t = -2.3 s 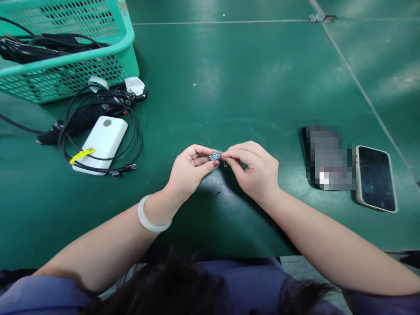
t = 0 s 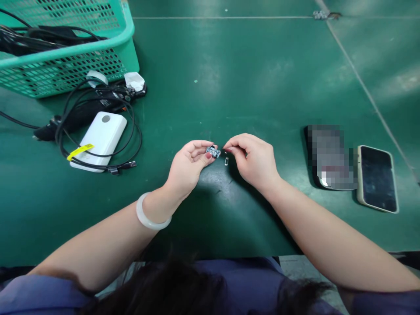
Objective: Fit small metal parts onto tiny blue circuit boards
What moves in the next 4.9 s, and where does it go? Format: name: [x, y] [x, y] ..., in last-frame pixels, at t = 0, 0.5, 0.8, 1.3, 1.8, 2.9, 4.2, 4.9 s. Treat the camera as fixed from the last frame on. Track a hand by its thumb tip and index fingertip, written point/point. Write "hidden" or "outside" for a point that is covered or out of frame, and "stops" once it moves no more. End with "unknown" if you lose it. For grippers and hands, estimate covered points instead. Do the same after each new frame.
tiny blue circuit board: [213, 152] [214, 153] [213, 154] [213, 151] [213, 150] [217, 153] [182, 161] hidden
small rectangular metal frame: [226, 162] [226, 162] [227, 161] [227, 161] [227, 154] [230, 150] hidden hidden
left hand: [217, 152]/[211, 146] [221, 156]/[216, 149] [221, 156]/[216, 148] [216, 150]/[211, 144] [216, 151]/[212, 145] [220, 158]/[214, 151] [179, 160]/[176, 153] [111, 199]/[109, 193]
right hand: [230, 145]/[223, 151] [225, 150]/[219, 155] [225, 152]/[215, 154] [227, 157]/[226, 156] [232, 152]/[223, 154] [239, 145]/[233, 152] [233, 145]/[228, 148] [233, 147]/[226, 146]

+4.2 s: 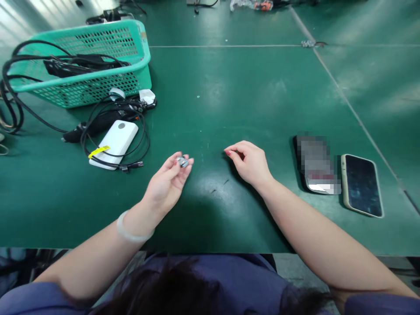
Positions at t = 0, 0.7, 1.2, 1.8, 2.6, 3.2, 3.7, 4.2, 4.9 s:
tiny blue circuit board: hidden [112, 193] [119, 188] [201, 142] [210, 155] [216, 160] stops
small rectangular metal frame: hidden [123, 191] [128, 191] [213, 161] hidden hidden hidden hidden hidden
left hand: [181, 162]/[179, 155] [121, 193]/[120, 188] [124, 188]/[127, 177] [200, 138]/[206, 130] [215, 158]/[214, 150] [220, 164]/[222, 154] [220, 165]/[221, 149] stops
right hand: [229, 151]/[224, 153] [228, 153]/[223, 151] [227, 153]/[222, 152] [229, 153]/[222, 153] [223, 157]/[223, 157] [220, 158]/[221, 162] stops

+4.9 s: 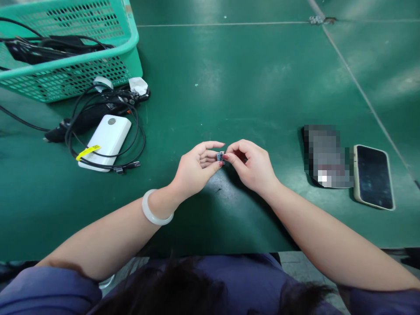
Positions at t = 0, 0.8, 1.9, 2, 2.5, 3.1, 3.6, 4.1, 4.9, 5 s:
tiny blue circuit board: [220, 157] [214, 150] [218, 158] [219, 158] [215, 155] [215, 154] [222, 164] [211, 147] [220, 155] [220, 155]
left hand: [226, 163]/[222, 147] [220, 156]/[215, 143] [224, 165]/[222, 151] [226, 166]/[222, 152] [224, 160]/[220, 149] [219, 152]/[220, 145] [227, 160]/[231, 155] [210, 148]/[209, 141] [224, 160]/[214, 154] [224, 160]/[214, 154]
right hand: [225, 154]/[227, 159] [243, 138]/[238, 142] [223, 156]/[221, 157] [223, 157]/[222, 157] [236, 145]/[233, 146] [235, 145]/[230, 151] [224, 157]/[219, 164] [226, 161]/[223, 158] [228, 154]/[230, 158] [227, 156]/[229, 160]

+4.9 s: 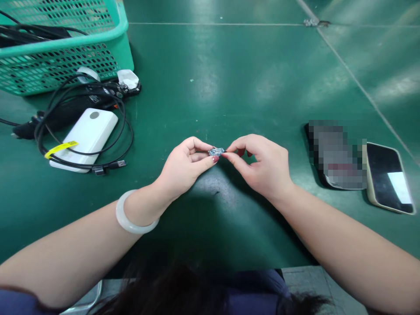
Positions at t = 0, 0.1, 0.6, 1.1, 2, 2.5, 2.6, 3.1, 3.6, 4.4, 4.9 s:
tiny blue circuit board: [217, 152] [217, 152] [208, 143] [215, 152] [218, 160] [201, 140] [203, 142] [205, 144] [213, 150] [214, 152] [161, 152]
small rectangular metal frame: [214, 157] [214, 157] [214, 157] hidden hidden [213, 158] [212, 160] [222, 154] [230, 149] [221, 152] hidden
tiny silver metal clip: [220, 150] [220, 150] [220, 150] [223, 149] [223, 161] hidden hidden hidden hidden hidden hidden
left hand: [221, 157]/[210, 151] [222, 158]/[209, 152] [213, 147]/[202, 142] [218, 155]/[210, 149] [223, 159]/[223, 154] [204, 139]/[198, 136] [207, 141]/[200, 137] [210, 144]/[202, 140] [217, 152]/[209, 147] [218, 157]/[209, 150] [157, 152]/[155, 144]
right hand: [226, 152]/[228, 156] [225, 153]/[227, 158] [226, 151]/[222, 148] [224, 145]/[222, 153] [223, 154]/[222, 163] [216, 156]/[211, 155] [217, 155]/[214, 160] [223, 155]/[219, 154] [239, 144]/[234, 152] [227, 145]/[221, 152] [228, 145]/[223, 150]

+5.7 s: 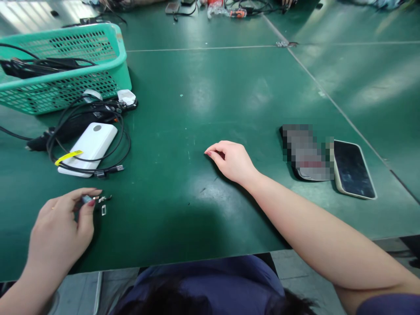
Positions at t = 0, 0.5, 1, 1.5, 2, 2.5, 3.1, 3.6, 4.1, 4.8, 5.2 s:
tiny blue circuit board: [87, 199] [171, 163] [183, 153] [191, 153] [194, 155] [195, 155] [200, 159] stops
small dark strip with metal contacts: [104, 199] [104, 199] [104, 199] [208, 152] [209, 148] [206, 154] [206, 156] [207, 154] stops
left hand: [97, 199]/[107, 192] [175, 163]/[180, 157] [183, 148]/[189, 144] [192, 150]/[196, 143] [201, 160]/[200, 146] [203, 159]/[200, 146] [207, 166]/[206, 149] [206, 166]/[208, 150] [207, 165]/[207, 151] [203, 156]/[204, 149] [205, 163]/[205, 147]
right hand: [209, 151]/[204, 156] [207, 152]/[204, 156] [209, 153]/[204, 148] [211, 150]/[208, 152] [211, 147]/[212, 147] [202, 155]/[202, 145] [202, 160]/[207, 160] [204, 159]/[207, 163] [202, 159]/[206, 164] [203, 159]/[201, 161] [205, 157]/[204, 161]

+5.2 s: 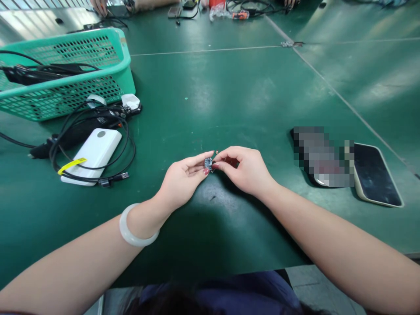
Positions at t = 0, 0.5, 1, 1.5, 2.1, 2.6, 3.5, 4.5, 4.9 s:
tiny blue circuit board: [208, 164] [208, 166] [200, 158] [203, 159] [206, 162] [206, 163] [202, 156] [203, 161] [205, 162]
tiny silver metal clip: hidden hidden [220, 157] [219, 155] [211, 159] hidden hidden hidden hidden
left hand: [216, 169]/[214, 152] [216, 170]/[215, 158] [207, 162]/[204, 151] [208, 163]/[202, 153] [214, 168]/[208, 152] [214, 166]/[208, 156] [206, 159]/[203, 149] [215, 165]/[199, 158] [214, 166]/[202, 158]
right hand: [214, 163]/[213, 167] [213, 167]/[214, 167] [227, 155]/[220, 152] [220, 156]/[219, 158] [215, 160]/[211, 162] [221, 159]/[203, 158] [217, 153]/[215, 155] [212, 161]/[205, 167] [211, 162]/[210, 162]

